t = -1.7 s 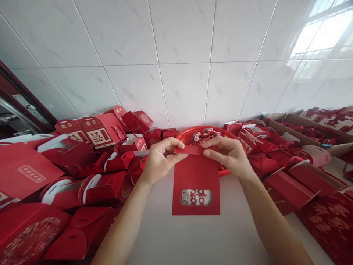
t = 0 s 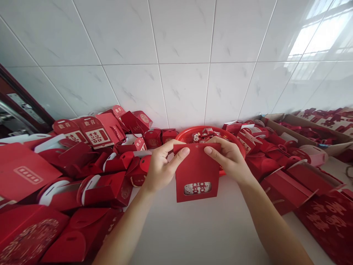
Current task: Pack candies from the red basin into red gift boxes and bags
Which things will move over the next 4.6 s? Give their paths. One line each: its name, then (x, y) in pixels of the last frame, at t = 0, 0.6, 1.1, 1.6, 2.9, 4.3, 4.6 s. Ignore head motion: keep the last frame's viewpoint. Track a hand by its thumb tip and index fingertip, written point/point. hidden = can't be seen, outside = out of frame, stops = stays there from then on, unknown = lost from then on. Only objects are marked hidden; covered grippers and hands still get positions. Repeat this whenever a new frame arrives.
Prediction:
red gift box with cut-out window: (197, 173) (195, 174) (267, 204) outside (348, 244) stops
small red gift bag with rope handles: (105, 131) (105, 131) (105, 131) (105, 131) (105, 131) (118, 119) (185, 200)
left hand: (189, 148)/(190, 153) (185, 148)/(185, 151) (184, 158)/(189, 149) (179, 155)/(181, 154) (180, 157)/(185, 157) (115, 98)/(116, 103) (182, 160)/(177, 162)
right hand: (206, 147)/(204, 154) (209, 147)/(205, 156) (278, 177)/(275, 173) outside unknown

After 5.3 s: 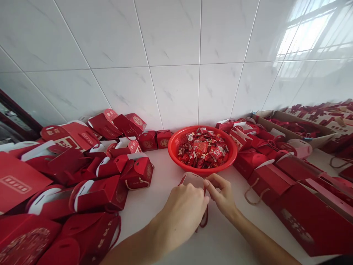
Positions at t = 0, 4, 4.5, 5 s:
small red gift bag with rope handles: (194, 190) (185, 198) stops
left hand: (204, 199)/(198, 220) (192, 153)/(191, 151) (193, 154)/(192, 151) (191, 144)/(193, 143)
right hand: (203, 179)/(206, 188) (258, 148)/(271, 177) (255, 145)/(266, 172) (250, 143)/(262, 169)

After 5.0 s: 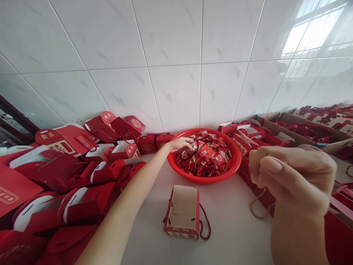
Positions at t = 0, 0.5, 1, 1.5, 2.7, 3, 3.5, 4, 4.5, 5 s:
bunch of red and white wrapped candies: (192, 144) (193, 138) (208, 137) (212, 142) (213, 143) (215, 142) (207, 143) (206, 145) (203, 146) (208, 143)
left hand: (192, 149)/(194, 148) (195, 142)/(194, 140) (206, 143)/(206, 138) (194, 163)/(197, 158) (199, 146)/(200, 146) (199, 147)/(201, 143) (197, 152)/(196, 138) (193, 148)/(196, 140) (198, 148)/(199, 143) (192, 168)/(195, 167)
right hand: (261, 160)/(276, 194) (234, 146)/(241, 169) (207, 139)/(208, 143) (209, 142)/(212, 144) (204, 145)/(208, 146) (206, 141)/(209, 145) (204, 146)/(209, 144) (204, 145)/(208, 146) (204, 143)/(206, 145) (208, 140)/(209, 141)

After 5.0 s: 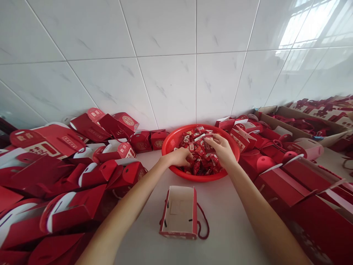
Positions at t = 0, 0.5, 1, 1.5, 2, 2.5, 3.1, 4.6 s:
left hand: (189, 166)/(193, 165) (193, 141)/(191, 143) (199, 142)/(197, 141) (189, 159)/(189, 160) (182, 147)/(186, 148) (190, 164)/(188, 161) (189, 156)/(188, 155) (189, 158)/(192, 160)
right hand: (205, 137)/(206, 137) (203, 138)/(205, 138) (198, 144)/(201, 140) (202, 141)/(206, 136) stops

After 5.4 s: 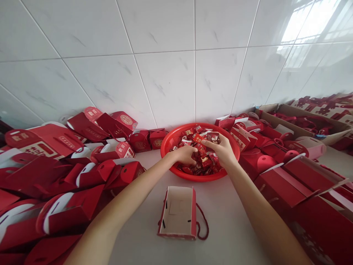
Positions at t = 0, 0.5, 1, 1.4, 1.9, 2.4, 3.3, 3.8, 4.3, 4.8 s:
bunch of red and white wrapped candies: (210, 138) (209, 138) (209, 138) (205, 139) (205, 140) (207, 140) (204, 145) stops
red and orange candy packets: hidden hidden (182, 145) (176, 145) (179, 141) (180, 141) (183, 154) (185, 154) stops
left hand: (194, 164)/(194, 160) (201, 157)/(196, 159) (189, 140)/(184, 145) (180, 142)/(177, 139) (189, 148)/(187, 142) (187, 149)/(185, 140) (181, 147)/(185, 149) (181, 145)/(182, 153) (182, 146)/(185, 152) (182, 146)/(184, 148)
right hand: (200, 140)/(204, 136) (200, 139)/(204, 135) (200, 140)/(203, 136) (195, 142)/(197, 139) (194, 143)/(197, 140) (196, 144)/(200, 137) (191, 155)/(198, 138) (191, 158)/(200, 140) (190, 159)/(197, 141) (191, 156)/(198, 139)

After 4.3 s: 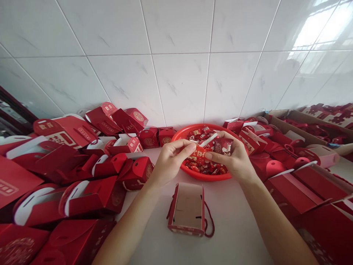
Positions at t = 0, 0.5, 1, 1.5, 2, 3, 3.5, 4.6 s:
bunch of red and white wrapped candies: (219, 145) (220, 143) (221, 142) (222, 143) (224, 142) (229, 145) (215, 157) hidden
red and orange candy packets: (199, 154) (200, 152) (201, 151) (200, 152) (202, 151) (204, 155) (188, 192) (189, 208)
left hand: (197, 144)/(198, 150) (197, 143)/(198, 146) (198, 146)/(198, 145) (197, 146)/(198, 147) (196, 147)/(198, 150) (198, 151)/(198, 154) (188, 189)/(188, 195) (185, 192)/(195, 204)
right hand: (205, 156)/(210, 140) (206, 153)/(211, 139) (207, 151)/(213, 139) (206, 151)/(214, 141) (208, 149)/(215, 140) (210, 147)/(219, 142) (202, 173)/(205, 161) unknown

